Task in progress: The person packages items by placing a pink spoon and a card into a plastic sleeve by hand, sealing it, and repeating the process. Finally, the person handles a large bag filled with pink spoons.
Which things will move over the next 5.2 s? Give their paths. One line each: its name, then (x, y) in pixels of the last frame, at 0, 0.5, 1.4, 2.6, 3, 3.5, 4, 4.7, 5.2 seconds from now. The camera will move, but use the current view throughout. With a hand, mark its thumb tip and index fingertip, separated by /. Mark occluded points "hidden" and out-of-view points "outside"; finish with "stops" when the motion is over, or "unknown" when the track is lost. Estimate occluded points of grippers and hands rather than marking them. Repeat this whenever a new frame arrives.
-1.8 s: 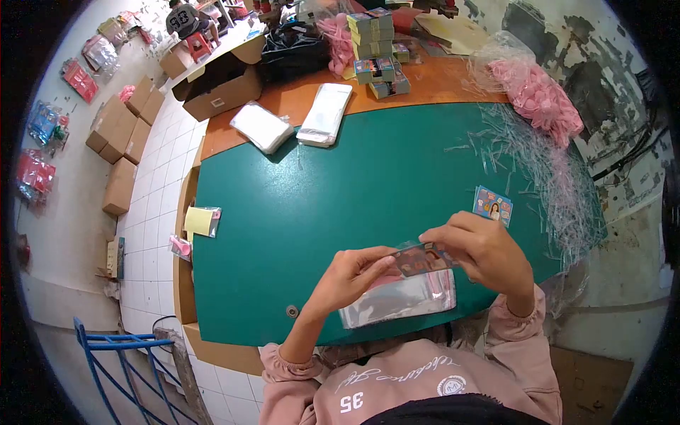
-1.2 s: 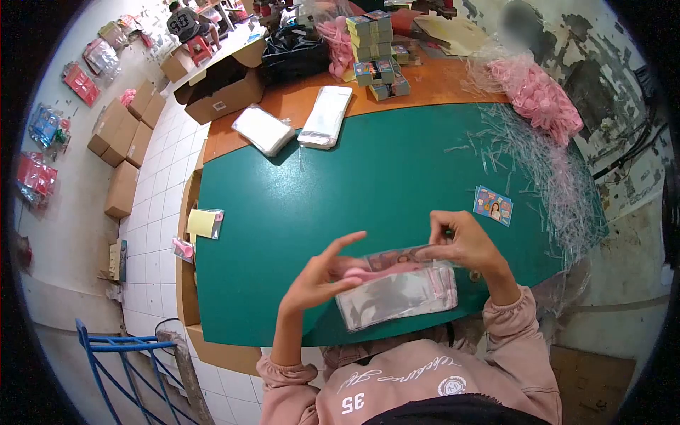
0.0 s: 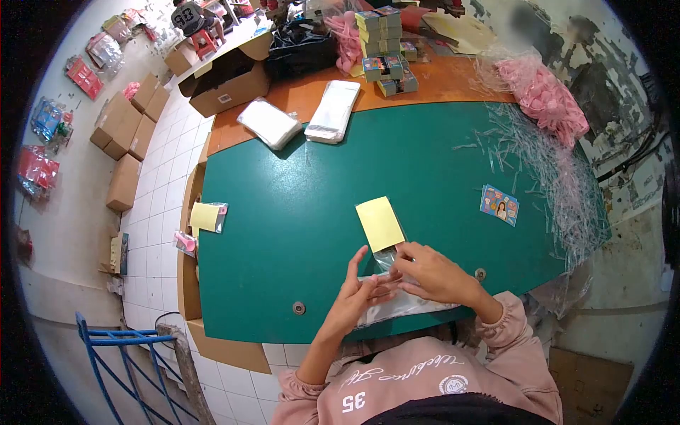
clear sleeve with yellow-backed card and pink spoon: (382, 234) (383, 245) (385, 246) (383, 250) (385, 253) (207, 197) hidden hidden hidden
sealed packet with yellow card and pink spoon: (208, 217) (208, 217) (208, 217) (208, 217) (208, 217) (192, 215) hidden hidden hidden
left hand: (375, 275)/(365, 249) (378, 279)/(364, 251) (387, 287)/(394, 274) (378, 281)/(373, 279) (377, 285)/(374, 267) (217, 210)/(204, 200) (181, 237)/(181, 235) (198, 230)/(196, 232) (205, 275)/(201, 275)
right hand: (402, 287)/(399, 272) (391, 300)/(392, 290) (531, 181)/(528, 167) (410, 264)/(414, 266) (412, 272)/(408, 258) (439, 274)/(434, 267) (479, 236)/(476, 233) (481, 221)/(479, 219) (495, 219)/(492, 217)

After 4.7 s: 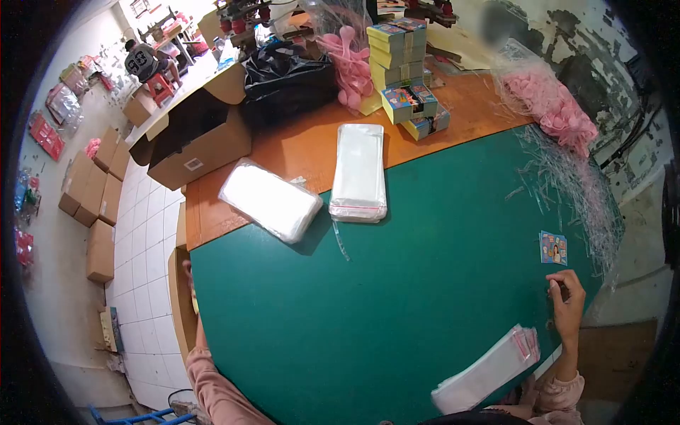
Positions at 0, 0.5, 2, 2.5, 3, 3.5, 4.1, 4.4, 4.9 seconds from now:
large bag of pink spoons: (549, 106) (549, 106) hidden hidden (545, 86) (411, 206) (299, 333) (282, 322) (280, 328)
left hand: (196, 323)/(194, 323) (227, 386)/(221, 383) unknown

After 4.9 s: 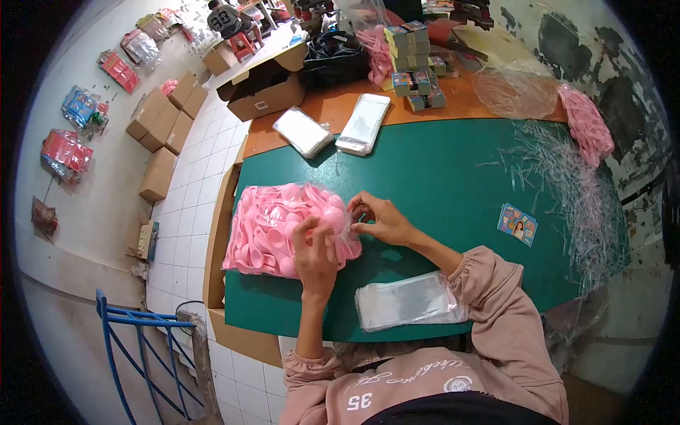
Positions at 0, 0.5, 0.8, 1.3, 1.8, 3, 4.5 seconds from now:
large bag of pink spoons: (288, 231) (275, 235) (271, 237) (272, 237) (270, 232) (273, 229) (275, 229)
left hand: (327, 235)/(325, 231) (323, 255)/(313, 248) (320, 261)/(308, 255) (328, 260)/(317, 254) (328, 262)/(319, 255) (334, 263)/(332, 253) (339, 263)/(333, 252)
right hand: (352, 230)/(350, 210) (336, 248)/(334, 243) (334, 259)/(327, 250) (333, 261)/(325, 250) (333, 259)/(326, 247) (339, 259)/(333, 247) (341, 260)/(337, 247)

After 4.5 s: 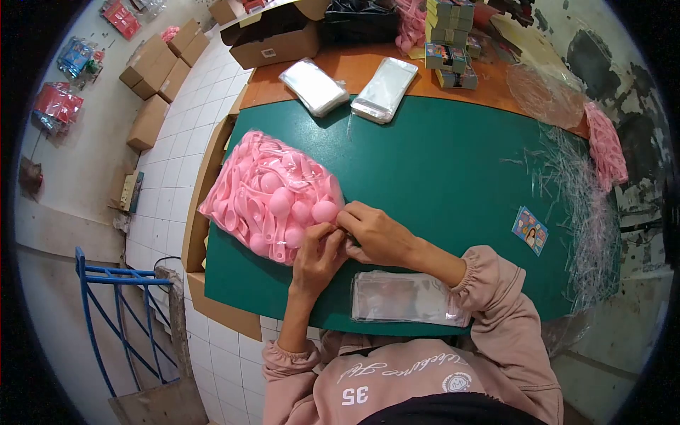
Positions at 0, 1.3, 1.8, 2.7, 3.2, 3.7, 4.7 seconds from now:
left hand: (342, 244)/(339, 231) (338, 242)/(334, 237) (346, 242)/(344, 229) (336, 246)/(337, 235) (336, 240)/(330, 233) (340, 248)/(337, 242) (339, 254)/(335, 247)
right hand: (347, 243)/(345, 228) (346, 239)/(345, 226) (347, 241)/(350, 225) (368, 206)/(367, 197) (340, 237)/(340, 228) (341, 242)/(341, 227) (348, 240)/(344, 227)

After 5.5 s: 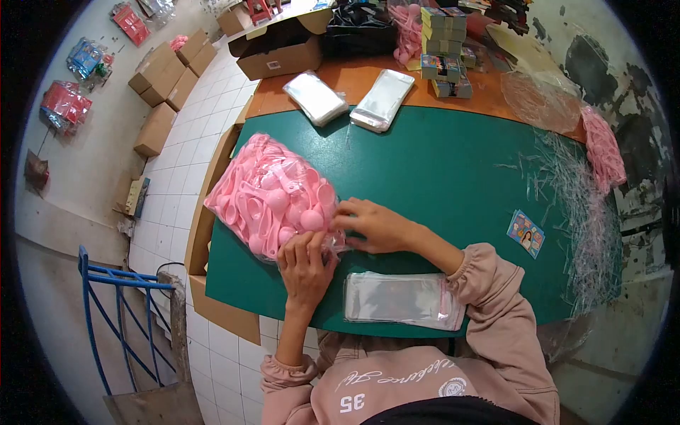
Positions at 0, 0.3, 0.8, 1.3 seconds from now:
large bag of pink spoons: (272, 198) (273, 199) (289, 198) (282, 205)
left hand: (324, 250)/(320, 237) (319, 255)/(317, 242) (269, 327)/(262, 332) (229, 315)/(246, 318)
right hand: (350, 244)/(339, 232) (353, 232)/(342, 223) (371, 172)/(372, 179) (322, 314)/(303, 276)

